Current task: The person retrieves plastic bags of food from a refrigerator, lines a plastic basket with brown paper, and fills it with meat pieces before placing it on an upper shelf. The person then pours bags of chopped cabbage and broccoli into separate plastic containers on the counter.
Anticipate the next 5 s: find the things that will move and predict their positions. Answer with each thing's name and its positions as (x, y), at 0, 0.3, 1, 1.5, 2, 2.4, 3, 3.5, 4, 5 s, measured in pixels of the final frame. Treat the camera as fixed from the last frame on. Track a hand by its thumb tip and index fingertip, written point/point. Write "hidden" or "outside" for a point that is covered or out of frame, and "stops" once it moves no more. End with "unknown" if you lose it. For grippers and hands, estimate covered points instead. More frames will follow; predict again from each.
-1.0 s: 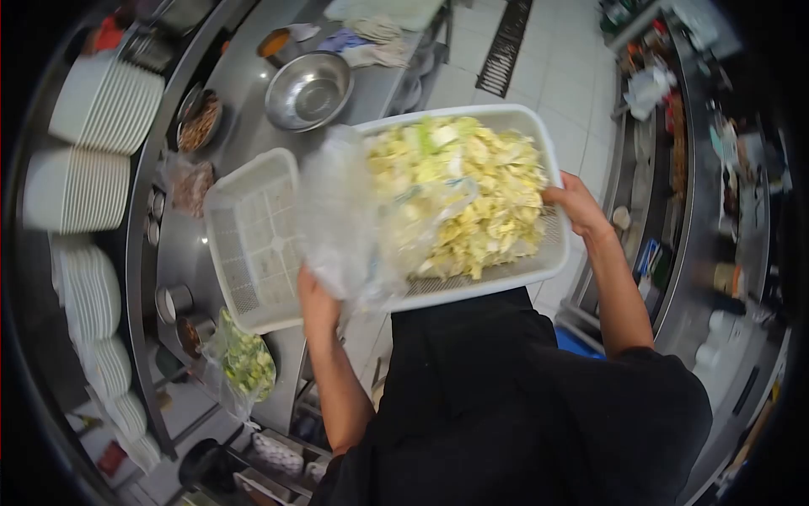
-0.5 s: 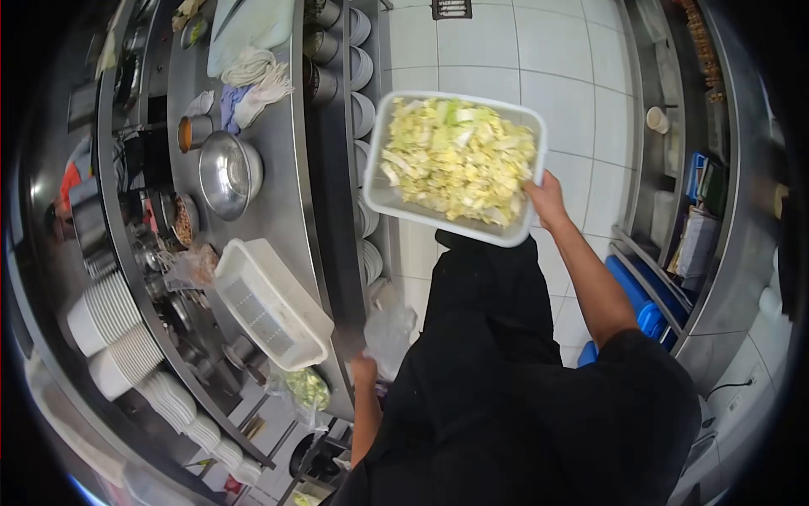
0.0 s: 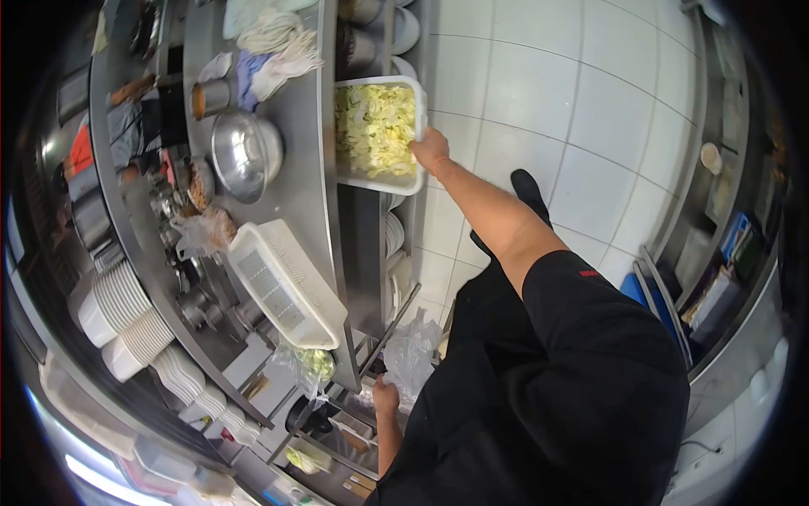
white basket of chopped cabbage: (369, 133) (361, 152) (374, 184) stops
crumpled empty plastic bag: (411, 355) (405, 362) (374, 390) (335, 421) (335, 413) (313, 407) (301, 445) (228, 354) (230, 288) (200, 329)
clear plastic broccoli bag: (307, 364) (307, 364) (307, 364) (307, 364) (315, 372) (309, 377) (294, 414) (293, 316) (280, 284) (257, 325)
chopped broccoli florets: (315, 362) (315, 362) (315, 362) (315, 362) (318, 367) (312, 373) (307, 415) (302, 315) (285, 278) (280, 319)
left hand: (388, 385)/(388, 373) (391, 390)/(390, 383) (376, 406)/(358, 390) (308, 408)/(313, 412) (315, 417)/(313, 415) (302, 423)/(301, 422) (277, 457)/(273, 455) (252, 378)/(256, 369) (281, 347)/(277, 348) (222, 397)/(227, 395)
right hand: (413, 143)/(418, 135) (368, 159)/(374, 149) (375, 396)/(374, 384) (333, 421)/(324, 414) (334, 413)/(331, 409) (310, 406)/(304, 403) (300, 441)/(290, 442) (232, 359)/(228, 350) (228, 299)/(232, 285) (198, 335)/(195, 331)

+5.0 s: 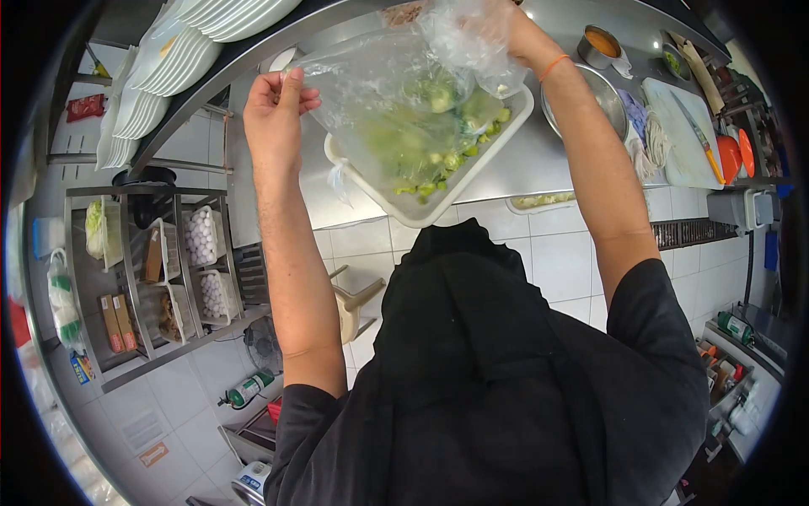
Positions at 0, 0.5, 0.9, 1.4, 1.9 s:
crumpled empty plastic bag: (470, 38) (466, 27) (348, 124) (417, 176) (603, 280)
clear plastic broccoli bag: (392, 101) (375, 93) (398, 102) (453, 138) (626, 243)
chopped broccoli florets: (423, 142) (435, 102) stops
left hand: (299, 70)/(297, 81) (291, 89)/(296, 97) (339, 118)/(354, 106) (386, 163)/(392, 146) (593, 288)/(608, 239)
right hand: (455, 29)/(447, 18) (443, 23)/outside (366, 143)/(355, 117) (423, 181)/(425, 144) (618, 251)/(610, 235)

